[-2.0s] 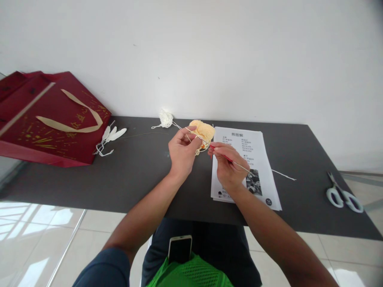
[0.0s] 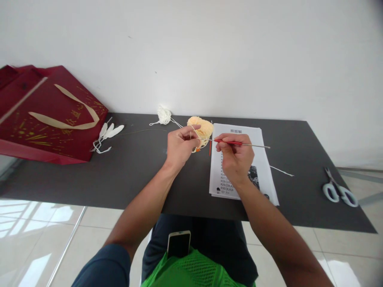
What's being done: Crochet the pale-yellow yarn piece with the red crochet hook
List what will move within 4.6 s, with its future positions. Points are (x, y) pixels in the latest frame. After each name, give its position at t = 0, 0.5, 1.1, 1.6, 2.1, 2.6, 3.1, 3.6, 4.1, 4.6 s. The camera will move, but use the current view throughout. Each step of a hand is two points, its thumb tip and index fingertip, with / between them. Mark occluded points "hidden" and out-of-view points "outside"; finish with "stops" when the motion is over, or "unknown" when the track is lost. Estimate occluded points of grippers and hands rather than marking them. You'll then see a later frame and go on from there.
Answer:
red crochet hook: (231, 143) (238, 137) (236, 140) (236, 142) (235, 142) (237, 142) (235, 144) (235, 145) (235, 145) (237, 143)
left hand: (200, 141)/(201, 127) (201, 139)/(200, 127) (203, 137)/(201, 132) (203, 134)/(200, 131) stops
right hand: (220, 141)/(225, 140) (230, 136)/(236, 135) (226, 141)/(234, 139) (225, 141)/(233, 139) (225, 141)/(233, 139) (226, 141)/(234, 140) (224, 142)/(232, 141) (224, 143)/(231, 142) (223, 145)/(231, 143) (226, 142)/(233, 140)

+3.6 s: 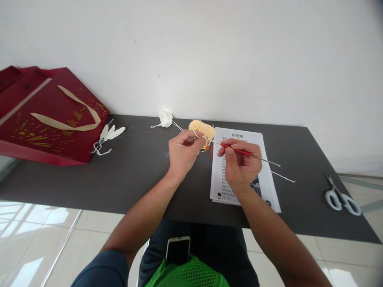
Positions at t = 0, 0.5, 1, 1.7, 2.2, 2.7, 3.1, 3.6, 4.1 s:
right hand: (227, 149)/(234, 148) (226, 150)/(234, 149) (229, 147)/(236, 145) (233, 146)/(240, 144) (234, 147)/(242, 145) (230, 148)/(238, 146) stops

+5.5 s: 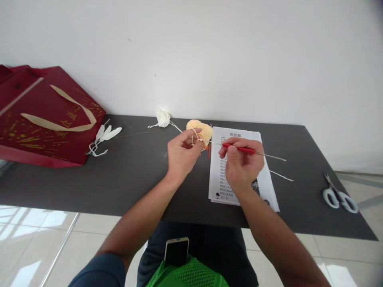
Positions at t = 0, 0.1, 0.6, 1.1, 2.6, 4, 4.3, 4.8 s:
left hand: (204, 141)/(202, 130) (205, 141)/(201, 127) (205, 141)/(203, 137) (206, 141)/(199, 123) (204, 139)/(204, 138) stops

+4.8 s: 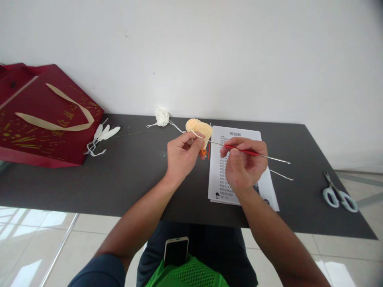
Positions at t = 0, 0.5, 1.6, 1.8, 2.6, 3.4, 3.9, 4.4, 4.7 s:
red crochet hook: (243, 151) (242, 148) (230, 140) (229, 140) (225, 143) (229, 144) (236, 144) stops
left hand: (206, 138)/(206, 139) (207, 141)/(206, 139) (207, 144)/(209, 140) (206, 145)/(203, 126) (207, 144)/(197, 124) (207, 143)/(189, 120) stops
right hand: (232, 149)/(240, 147) (233, 146)/(241, 145) (228, 136)/(230, 138) (226, 136)/(228, 139) (221, 140)/(223, 140) (221, 142)/(227, 142) (226, 143)/(235, 142) (226, 143)/(235, 142) (223, 145)/(232, 144)

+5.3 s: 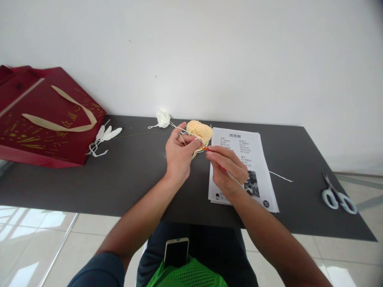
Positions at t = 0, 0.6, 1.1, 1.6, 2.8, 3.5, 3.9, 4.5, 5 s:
red crochet hook: (220, 163) (229, 145) (237, 149) (238, 143) (231, 143) (223, 162) (226, 144) (238, 141) (238, 143)
left hand: (203, 139)/(188, 124) (206, 139)/(192, 123) (208, 143)/(191, 122) (204, 146)/(195, 123) (205, 141)/(192, 116) (205, 138)/(195, 122) (206, 141)/(197, 123) (207, 143)/(198, 123) (204, 145)/(201, 127)
right hand: (209, 159)/(208, 154) (218, 145)/(224, 142) (224, 147)/(229, 146) (226, 143)/(232, 143) (221, 142)/(225, 141) (208, 156)/(211, 150) (219, 143)/(222, 140) (228, 141)/(233, 140) (227, 143)/(233, 143)

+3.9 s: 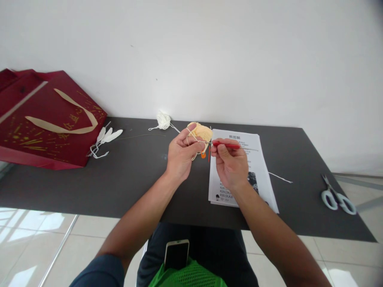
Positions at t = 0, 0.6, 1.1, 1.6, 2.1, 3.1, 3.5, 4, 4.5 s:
red crochet hook: (226, 145) (237, 143) (238, 145) (234, 147) (233, 148) (234, 146) (232, 146) (224, 144) (221, 145)
pale-yellow crochet piece with orange marker: (203, 147) (204, 148) (200, 150) (196, 155) (195, 157) (197, 152) (194, 155) (201, 148) (205, 147)
left hand: (207, 143)/(197, 125) (207, 145)/(198, 125) (204, 147)/(201, 129) (200, 154)/(205, 141) (199, 158)/(203, 148) (199, 150)/(200, 136) (198, 154)/(201, 144) (205, 145)/(202, 142) (206, 144)/(201, 125)
right hand: (219, 145)/(222, 142) (228, 143)/(232, 142) (227, 145)/(232, 144) (224, 148)/(230, 147) (222, 151)/(228, 148) (221, 147)/(229, 146) (223, 147)/(228, 146) (219, 142)/(222, 143) (216, 143)/(217, 144)

